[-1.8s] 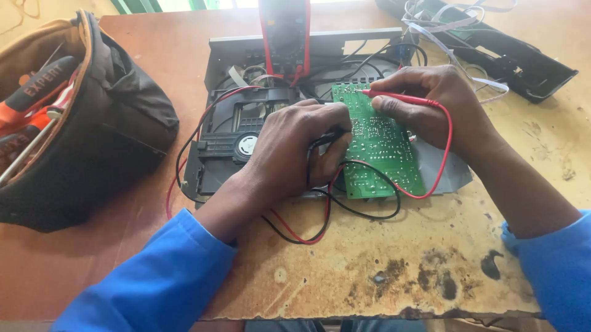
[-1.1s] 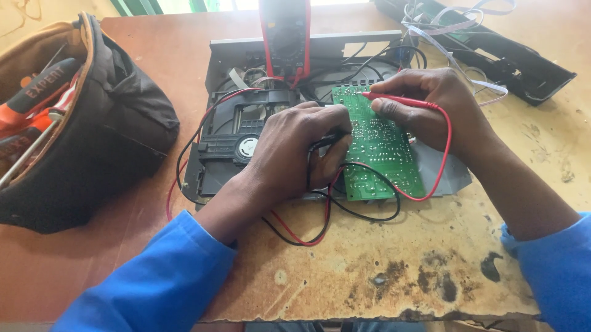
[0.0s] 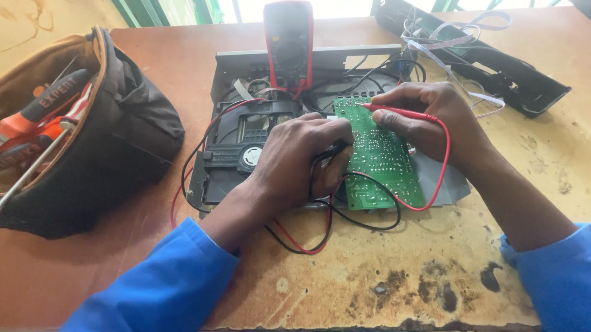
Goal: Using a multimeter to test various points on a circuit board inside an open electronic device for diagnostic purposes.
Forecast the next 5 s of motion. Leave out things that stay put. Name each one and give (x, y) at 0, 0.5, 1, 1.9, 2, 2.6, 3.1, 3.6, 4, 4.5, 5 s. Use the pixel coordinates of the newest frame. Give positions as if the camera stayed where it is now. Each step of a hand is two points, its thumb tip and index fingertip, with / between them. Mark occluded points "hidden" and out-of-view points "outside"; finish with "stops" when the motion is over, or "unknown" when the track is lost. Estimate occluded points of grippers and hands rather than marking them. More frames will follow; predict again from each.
red multimeter probe: (401, 112) (401, 112) (402, 112) (391, 105) (388, 105) stops
black multimeter probe: (331, 151) (330, 151) (319, 135) (324, 105) stops
left hand: (346, 153)/(338, 154) (344, 153)/(335, 156) (339, 140)/(337, 137) (336, 108)/(340, 102) (335, 107)/(339, 102) (335, 110)/(341, 96) (338, 108)/(341, 97) (333, 108)/(330, 97) (336, 109)/(336, 106) stops

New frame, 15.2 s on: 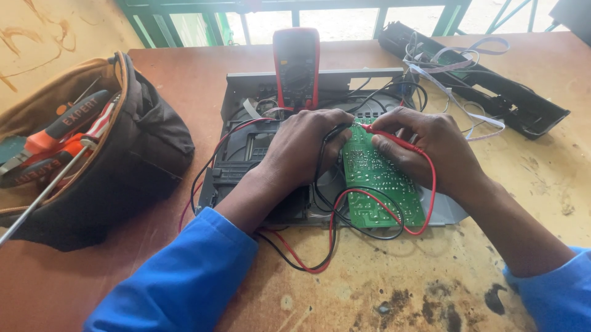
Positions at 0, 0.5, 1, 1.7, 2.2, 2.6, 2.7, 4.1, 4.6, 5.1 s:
red multimeter probe: (392, 136) (392, 137) (391, 137) (414, 127) stops
left hand: (348, 135)/(353, 120) (349, 134)/(353, 120) (348, 134)/(352, 120) (347, 133)/(345, 127) (337, 130)/(341, 125) stops
right hand: (374, 142)/(371, 133) (373, 143)/(370, 133) (374, 143)/(371, 133) (391, 125)/(383, 123) (389, 132)/(380, 121) (387, 132)/(380, 122) (386, 132)/(381, 122) (386, 131)/(381, 121) (386, 132)/(380, 122) (388, 128)/(380, 117)

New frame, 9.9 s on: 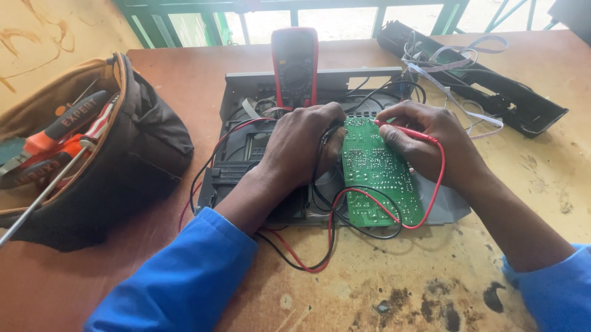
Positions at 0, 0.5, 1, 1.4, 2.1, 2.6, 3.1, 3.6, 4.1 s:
red multimeter probe: (405, 131) (416, 114) (409, 122) (409, 124) (410, 124) (413, 118) (411, 118) (409, 126) (412, 126)
black multimeter probe: (331, 130) (328, 131) (335, 142) (334, 143) (335, 144) (328, 140) stops
left hand: (338, 130)/(345, 126) (354, 136)/(353, 139) (364, 148)/(352, 149) (361, 148)/(350, 149) (364, 147)/(353, 148) (345, 144)/(345, 146) (348, 146)/(349, 146) (346, 145)/(347, 147) (345, 144)/(351, 143)
right hand: (383, 133)/(379, 122) (384, 117)/(380, 133) (378, 129)/(379, 134) (380, 127)/(382, 137) (381, 128)/(382, 139) (382, 119)/(383, 134) (381, 120)/(382, 136) (378, 128)/(382, 138) (379, 127)/(380, 138)

